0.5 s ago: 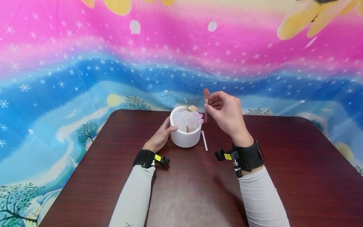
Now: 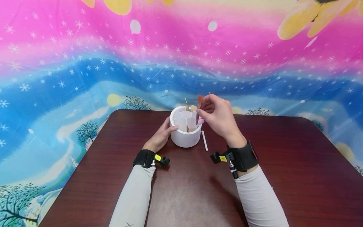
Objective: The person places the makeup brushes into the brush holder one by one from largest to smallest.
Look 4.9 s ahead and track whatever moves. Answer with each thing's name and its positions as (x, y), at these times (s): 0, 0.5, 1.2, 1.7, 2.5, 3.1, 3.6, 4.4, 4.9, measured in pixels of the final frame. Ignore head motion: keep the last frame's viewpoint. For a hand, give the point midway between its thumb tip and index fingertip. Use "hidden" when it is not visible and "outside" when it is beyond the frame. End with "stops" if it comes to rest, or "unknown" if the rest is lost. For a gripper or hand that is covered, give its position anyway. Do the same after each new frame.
pink makeup brush with orange bristles: (199, 110) (195, 117) (191, 126) stops
small white makeup brush: (205, 141) (205, 141) (205, 141) (205, 141) (205, 141) (205, 141) (205, 141) (212, 142) (214, 125)
right hand: (201, 108) (196, 114) (197, 116) (204, 110) (216, 110) (209, 130) (206, 136) (210, 138) (215, 122)

